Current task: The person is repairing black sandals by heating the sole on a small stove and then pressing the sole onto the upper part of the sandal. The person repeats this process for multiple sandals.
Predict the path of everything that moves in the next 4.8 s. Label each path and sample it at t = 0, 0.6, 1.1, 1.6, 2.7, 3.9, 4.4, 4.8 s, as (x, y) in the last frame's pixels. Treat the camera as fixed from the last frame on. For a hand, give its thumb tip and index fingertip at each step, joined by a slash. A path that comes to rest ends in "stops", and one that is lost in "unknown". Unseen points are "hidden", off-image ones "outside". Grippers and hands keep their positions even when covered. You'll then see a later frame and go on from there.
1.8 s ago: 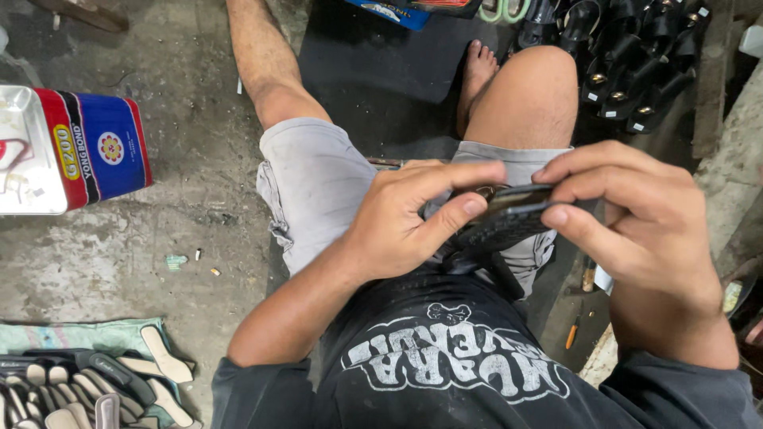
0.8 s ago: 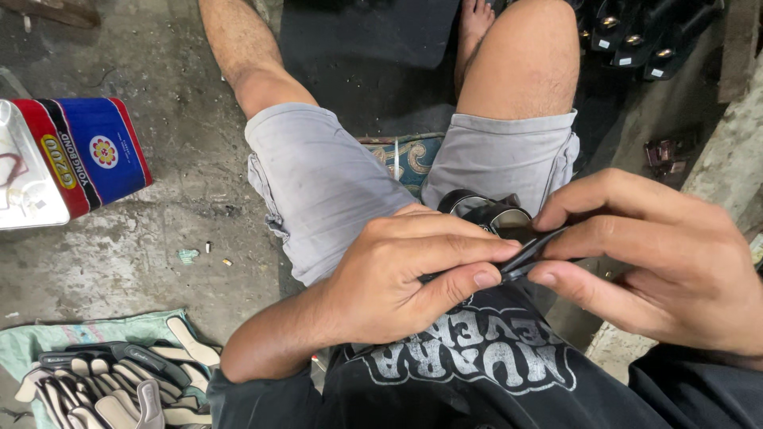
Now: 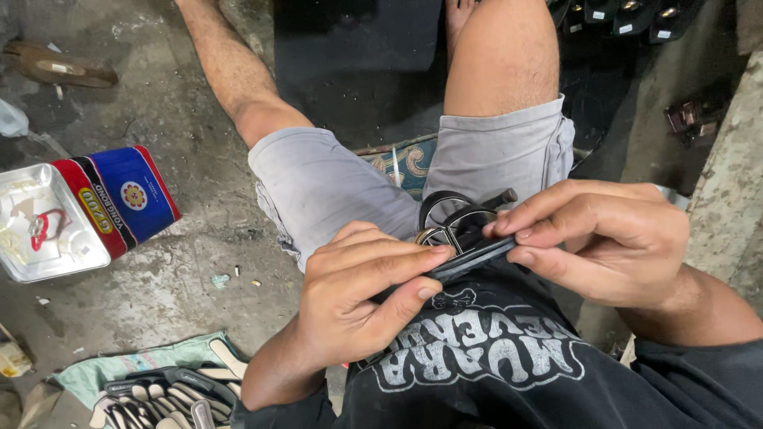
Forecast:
black sandal with gold ornament: (470, 248) (455, 194) (445, 197) (447, 151) (458, 153) (495, 159) (570, 204) (599, 274)
left hand: (442, 285)/(445, 249) (414, 216)/(400, 195) (424, 224)/(408, 199) (356, 142)/(350, 119) (498, 160)/(506, 137) (493, 171)/(491, 161) (535, 215)/(534, 199) (568, 344)/(566, 304)
right hand: (520, 250)/(533, 240) (479, 210)/(487, 158) (466, 203)/(477, 180) (521, 172)/(526, 133) (508, 160)/(520, 136) (544, 182)/(540, 154) (661, 267)/(650, 210) (613, 385)/(620, 323)

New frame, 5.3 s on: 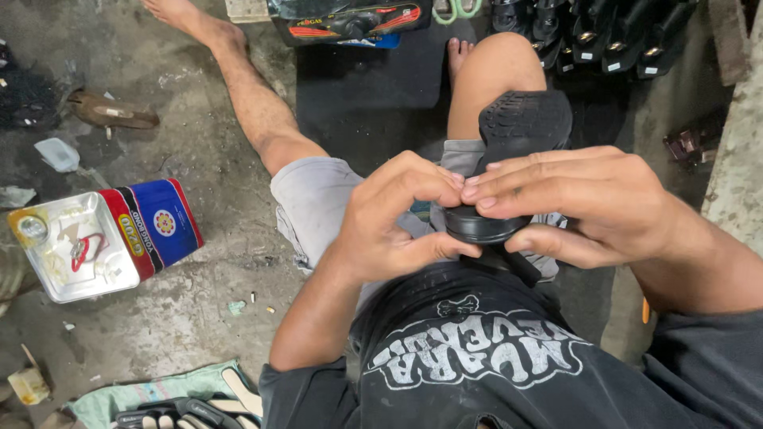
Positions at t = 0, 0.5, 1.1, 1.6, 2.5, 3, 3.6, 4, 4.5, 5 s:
black sandal with gold ornament: (510, 161) (461, 133) (456, 141) (458, 141) (462, 161) (465, 163) (427, 149) (425, 151) (443, 151) (430, 148)
left hand: (475, 247)/(451, 197) (452, 169)/(422, 124) (441, 164)/(427, 140) (420, 174)/(436, 144) (437, 165)/(450, 134) (414, 171)/(433, 133) (400, 140)/(400, 120) (412, 139)/(401, 123) (404, 127)/(409, 102) (355, 127)/(363, 104)
right hand: (506, 248)/(487, 202) (471, 150)/(469, 119) (468, 159)/(471, 142) (457, 178)/(471, 150) (476, 160)/(477, 133) (499, 125)/(508, 93) (476, 158)/(463, 147) (463, 155)/(460, 153) (475, 157)/(486, 154) (506, 128)/(507, 144)

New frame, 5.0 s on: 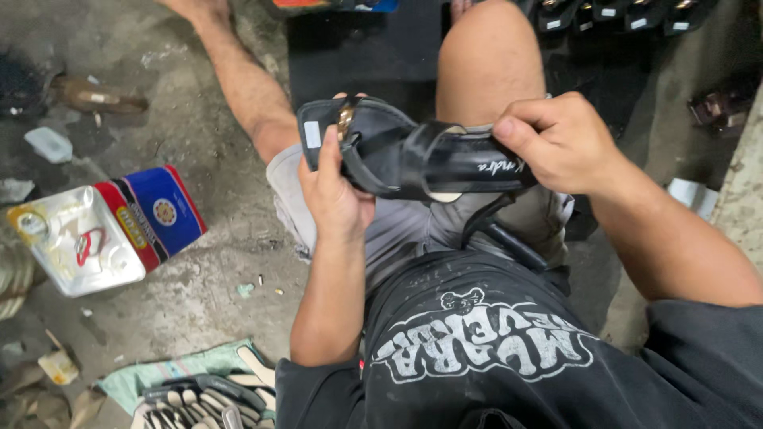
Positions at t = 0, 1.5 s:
black sandal with gold ornament: (417, 151) outside
left hand: (332, 132)/(342, 103) (323, 94)/(322, 76)
right hand: (503, 128)/(506, 144) outside

